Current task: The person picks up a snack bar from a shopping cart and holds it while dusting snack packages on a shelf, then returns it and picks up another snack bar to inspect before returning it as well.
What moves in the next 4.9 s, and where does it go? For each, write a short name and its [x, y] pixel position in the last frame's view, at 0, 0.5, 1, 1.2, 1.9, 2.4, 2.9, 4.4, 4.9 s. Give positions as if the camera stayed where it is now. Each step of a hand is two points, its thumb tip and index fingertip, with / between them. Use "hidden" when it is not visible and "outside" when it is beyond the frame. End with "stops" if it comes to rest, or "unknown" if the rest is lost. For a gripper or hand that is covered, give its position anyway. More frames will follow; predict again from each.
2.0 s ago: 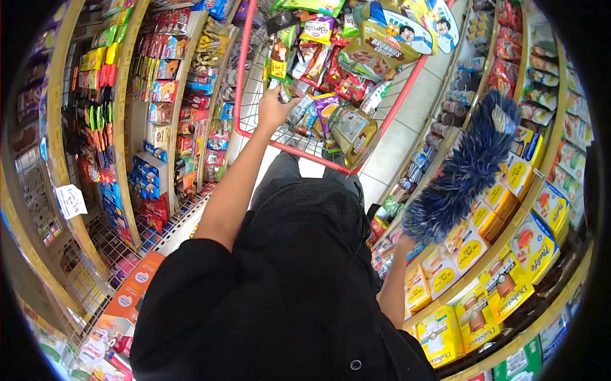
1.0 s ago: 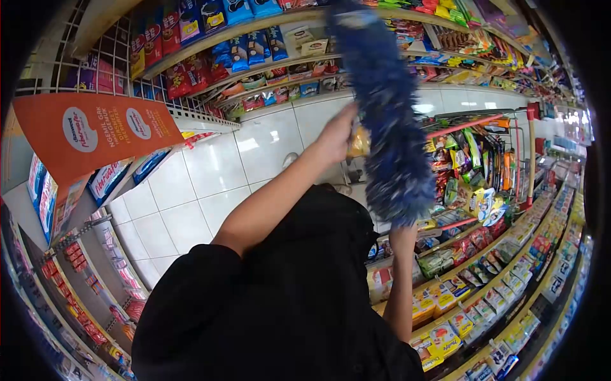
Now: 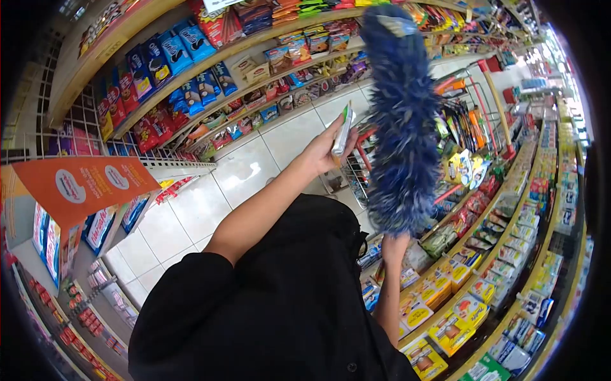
blue fluffy duster: [403, 129] [378, 130] [365, 146] [382, 136] [332, 160] [323, 163] [308, 181] hidden [283, 179]
green, white and orange Fitbar snack bar: [342, 130] [344, 142] [345, 147] [345, 149] [339, 217] [342, 228] [294, 246] hidden [249, 245]
left hand: [337, 114]/[354, 126] [344, 120]/[357, 126] [353, 122]/[370, 128] [338, 126]/[355, 134] [332, 198]/[341, 186] [326, 219]/[340, 211] [277, 230]/[290, 222] unknown
right hand: [389, 227]/[392, 218] [382, 234]/[390, 221] [383, 237]/[384, 225] [390, 235]/[392, 231] [401, 226]/[399, 215] [393, 223]/[391, 210] [371, 242]/[373, 232] unknown

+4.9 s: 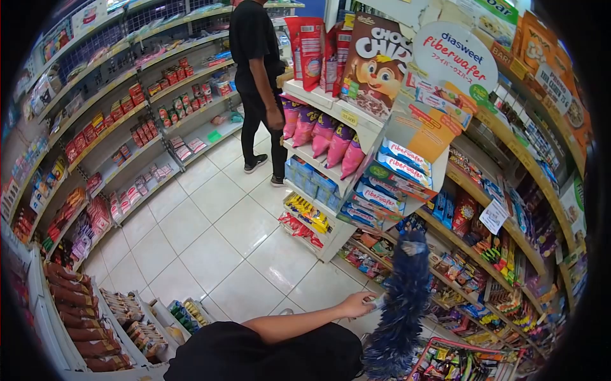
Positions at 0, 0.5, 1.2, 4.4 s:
blue fluffy duster: [403, 305] [396, 322] [413, 328] [400, 332]
green, white and orange Fitbar snack bar: [374, 302] [379, 315] [393, 320] [383, 319]
left hand: [375, 306]/[378, 297] [385, 317]/[388, 312] [398, 324]/[401, 318] [387, 323]/[391, 316]
right hand: [374, 371]/[381, 368] outside outside outside

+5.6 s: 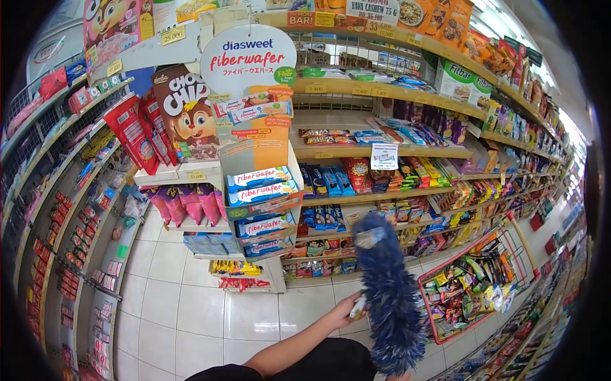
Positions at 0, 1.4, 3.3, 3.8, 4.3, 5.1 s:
blue fluffy duster: [390, 295] [447, 282] [432, 231] stops
green, white and orange Fitbar snack bar: [358, 306] [414, 283] [311, 48] [292, 54] [272, 61] [271, 64]
left hand: [363, 292]/[371, 292] [416, 274]/[419, 281] [291, 324]/[283, 322] unknown
right hand: [393, 367]/[400, 360] [459, 323]/[462, 324] [326, 50]/[325, 43] unknown

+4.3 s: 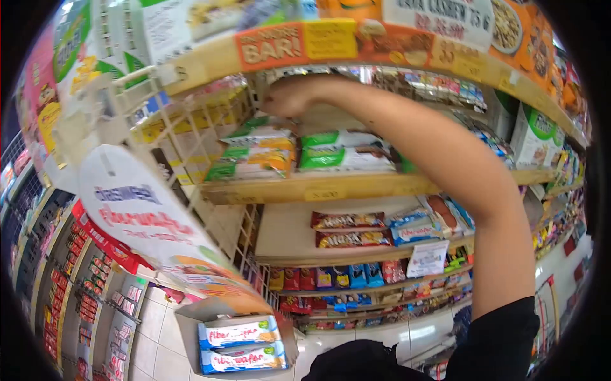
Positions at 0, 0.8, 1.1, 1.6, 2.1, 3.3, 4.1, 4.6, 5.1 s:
blue fluffy duster: [463, 327] [463, 327] [463, 327] [463, 327] [463, 327] [473, 361] outside outside outside
red-rimmed wire shopping cart full of snacks: [447, 363] [447, 363] [447, 363] [447, 363] [447, 363] [447, 363] [494, 367] stops
left hand: [291, 379]/[292, 379] outside outside [296, 373]/[296, 375] [300, 375]/[299, 376] [452, 343]/[447, 341] [454, 365]/[461, 351] stops
right hand: [266, 116]/[274, 116] [265, 125]/[265, 115] [262, 117]/[264, 110] [256, 116]/[272, 111] [264, 117]/[293, 123] outside outside outside outside

